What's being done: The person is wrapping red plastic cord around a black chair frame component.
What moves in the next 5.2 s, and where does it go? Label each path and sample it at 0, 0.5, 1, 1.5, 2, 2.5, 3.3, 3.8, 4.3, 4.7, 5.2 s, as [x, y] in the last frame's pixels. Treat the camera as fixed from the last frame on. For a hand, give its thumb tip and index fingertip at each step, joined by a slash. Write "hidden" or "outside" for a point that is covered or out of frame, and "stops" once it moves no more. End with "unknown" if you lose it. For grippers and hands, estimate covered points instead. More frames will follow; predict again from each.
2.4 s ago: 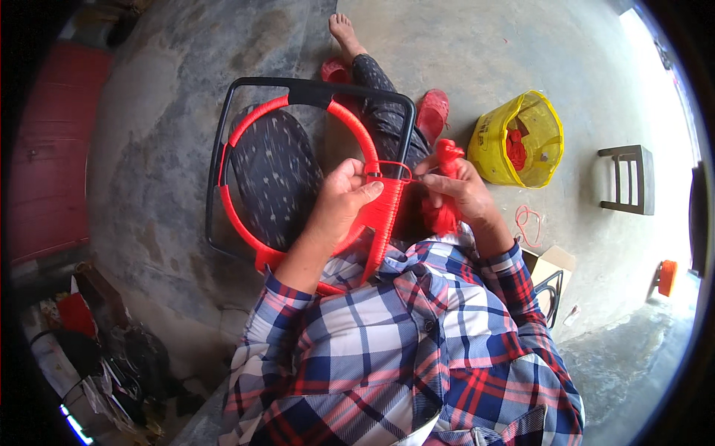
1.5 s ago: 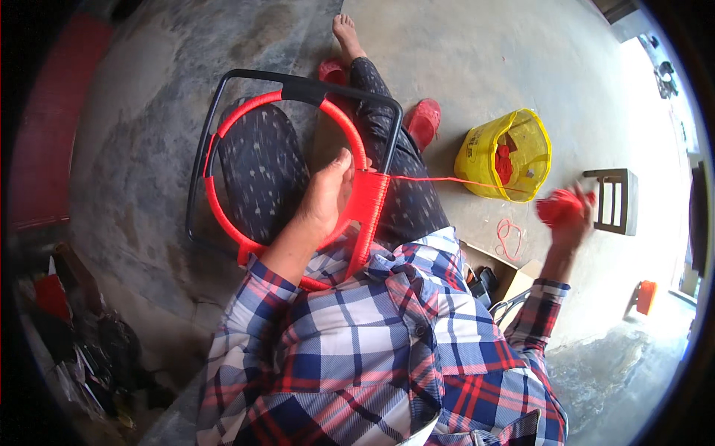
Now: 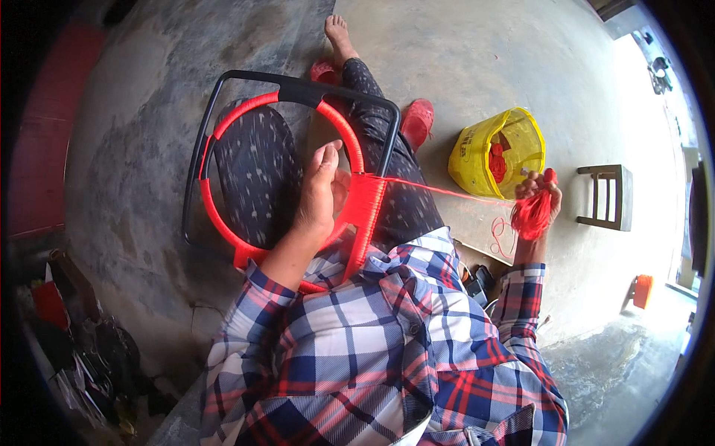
bundle of red plastic cord: [535, 207] [424, 202] [468, 204] [470, 207] [460, 218] [445, 173] [352, 152] [525, 197] [445, 193] [451, 201] [457, 206]
left hand: [328, 148]/[344, 147] [331, 161]/[354, 154] [348, 171]/[365, 165] [352, 166]/[366, 167] [348, 173]/[363, 165] [342, 164]/[356, 161] [351, 184]/[361, 165] [345, 162]/[358, 160] [349, 162]/[351, 166] [348, 166]/[355, 167] [372, 184]/[370, 165]
right hand: [548, 185]/[540, 173] [411, 199]/[409, 193] [461, 185]/[463, 193] [461, 190]/[466, 196] [449, 208]/[455, 213] [438, 168]/[441, 156] [397, 189]/[398, 166] [529, 169]/[521, 157] [436, 184]/[434, 172] [447, 190]/[444, 177] [457, 195]/[455, 188]

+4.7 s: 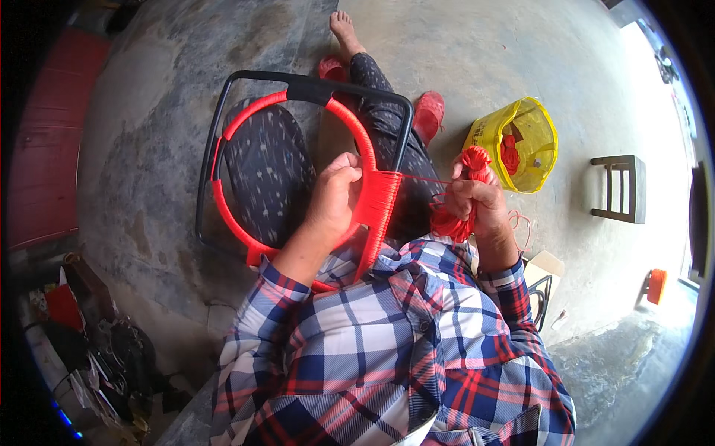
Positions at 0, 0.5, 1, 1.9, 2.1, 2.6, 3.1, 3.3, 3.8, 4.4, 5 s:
black chair frame with red-wrapped ring: [299, 178] [299, 178] [296, 178] [165, 249] [161, 258] [242, 175] [298, 172] [300, 168] [278, 169] [277, 185] [286, 180]
bundle of red plastic cord: [463, 195] [469, 201] [529, 182] [410, 232] [406, 239] [434, 191] [396, 140] [400, 126] [434, 201] [488, 227] [371, 128]
left hand: [358, 162]/[365, 163] [382, 180]/[379, 161] [376, 161]/[386, 169] [163, 333]/[279, 249] [164, 347]/[276, 266] [290, 220]/[327, 204] [381, 160]/[383, 163] [392, 165]/[395, 170] [354, 139]/[356, 146] [355, 157]/[362, 156] [345, 152]/[334, 119]
right hand: [458, 184]/[455, 171] [468, 189]/[466, 182] [545, 173]/[538, 154] [419, 263]/[417, 155] [414, 274]/[412, 163] [433, 190]/[431, 149] [402, 140]/[411, 89] [397, 132]/[398, 95] [454, 200]/[444, 183] [490, 204]/[486, 209] [384, 128]/[377, 119]

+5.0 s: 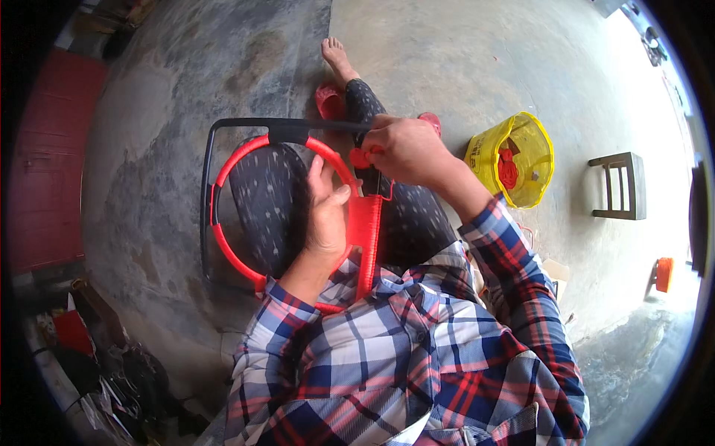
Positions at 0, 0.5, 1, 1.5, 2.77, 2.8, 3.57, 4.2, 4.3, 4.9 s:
bundle of red plastic cord: [366, 159] [355, 127] [392, 170] [388, 157] [424, 222] [422, 222] [413, 227] [404, 230] [422, 222] [452, 216]
left hand: [343, 186]/[332, 153] [333, 174]/[366, 169] [363, 182]/[369, 183] [371, 185]/[378, 190] [372, 187]/[369, 188] [372, 188]/[369, 188] [372, 189]/[370, 187] [370, 187]/[366, 187] [368, 188]/[364, 189] [360, 192]/[358, 192]
right hand: [379, 159]/[372, 151] [392, 178]/[398, 157] [397, 161]/[394, 144] [403, 171]/[400, 154] [413, 200]/[412, 200] [407, 200]/[407, 202] [384, 215]/[391, 208] [379, 213]/[385, 211] [401, 199]/[405, 201] [465, 212]/[453, 195]

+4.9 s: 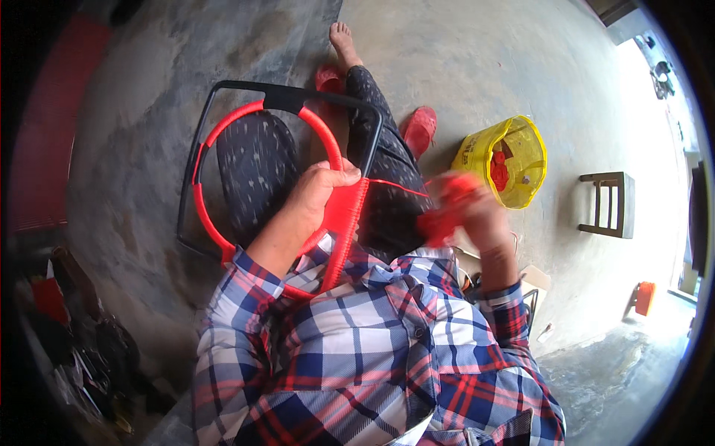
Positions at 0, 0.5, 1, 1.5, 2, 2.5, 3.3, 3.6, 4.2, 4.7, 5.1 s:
bundle of red plastic cord: [449, 209] [387, 146] [504, 213] [460, 185] [447, 218] [371, 135] [436, 173] [564, 222] [456, 216] [407, 237] [379, 140]
left hand: [357, 174]/[354, 173] [377, 176]/[377, 177] [350, 159]/[352, 163] [354, 167]/[358, 169] [353, 166]/[360, 162] [338, 161]/[329, 127] [359, 163]/[368, 164] [363, 166]/[368, 171] [366, 159]/[371, 168] [354, 169]/[357, 174] [371, 175]/[372, 174]
right hand: [464, 206]/[452, 187] [374, 149]/[383, 105] [497, 186]/[486, 172] [456, 171]/[455, 164] [433, 207]/[438, 217] [381, 140]/[378, 127] [453, 171]/[454, 158] [594, 188]/[583, 177] [436, 219]/[438, 207] [417, 232]/[400, 212] [377, 146]/[379, 107]

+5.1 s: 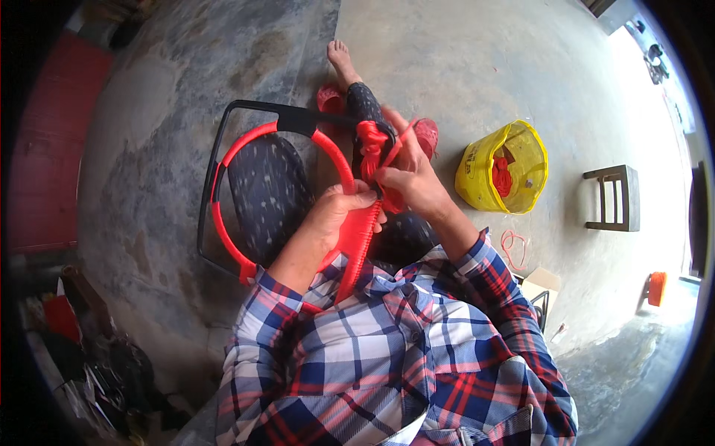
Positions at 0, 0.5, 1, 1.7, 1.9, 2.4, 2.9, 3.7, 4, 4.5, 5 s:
black chair frame with red-wrapped ring: [289, 205] [279, 207] [272, 212] [282, 205] [280, 205] [275, 207] [275, 208] [283, 203] [285, 204] [270, 210] [272, 211]
bundle of red plastic cord: [377, 158] [450, 219] [493, 248] [372, 170] [347, 146] [487, 242] [552, 232] [394, 142] [455, 215] [515, 247] [478, 253]
left hand: [372, 191]/[373, 191] [357, 182]/[358, 187] [348, 177]/[357, 177] [337, 177]/[333, 145] [329, 168]/[348, 152] [359, 182]/[364, 187] [352, 176]/[359, 183] [370, 186]/[375, 191] [370, 188]/[374, 193] [336, 166]/[354, 174] [344, 172]/[357, 176]
right hand: [375, 164]/[375, 127] [467, 205]/[452, 190] [499, 225]/[494, 233] [376, 138]/[376, 134] [397, 161]/[399, 154] [519, 224]/[504, 194] [559, 209]/[553, 194] [405, 152]/[405, 137] [451, 221]/[441, 207] [540, 224]/[531, 220] [481, 230]/[478, 237]

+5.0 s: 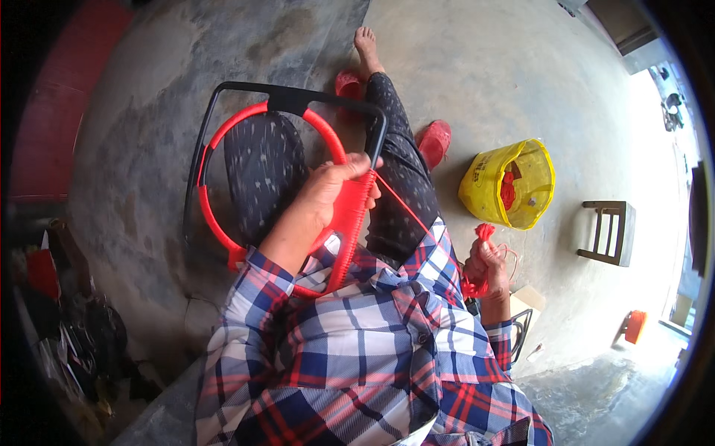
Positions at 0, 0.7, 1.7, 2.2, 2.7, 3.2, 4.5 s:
black chair frame with red-wrapped ring: [279, 186] [293, 182] [284, 183] [292, 183] [301, 178] [280, 185] [290, 182]
bundle of red plastic cord: [478, 262] [383, 158] [516, 306] [427, 244] [414, 150] [523, 256] [391, 121]
left hand: [362, 158]/[374, 165] [366, 164]/[356, 134] [380, 171]/[383, 182] [379, 174]/[377, 181] [394, 180]/[396, 185] [366, 161]/[368, 168] [357, 156]/[375, 149]
right hand: [484, 239]/[479, 246] [389, 147]/[390, 129] [544, 297]/[530, 268] [444, 238]/[434, 211] [411, 141]/[413, 123] [541, 232]/[531, 225] [421, 147]/[435, 129]

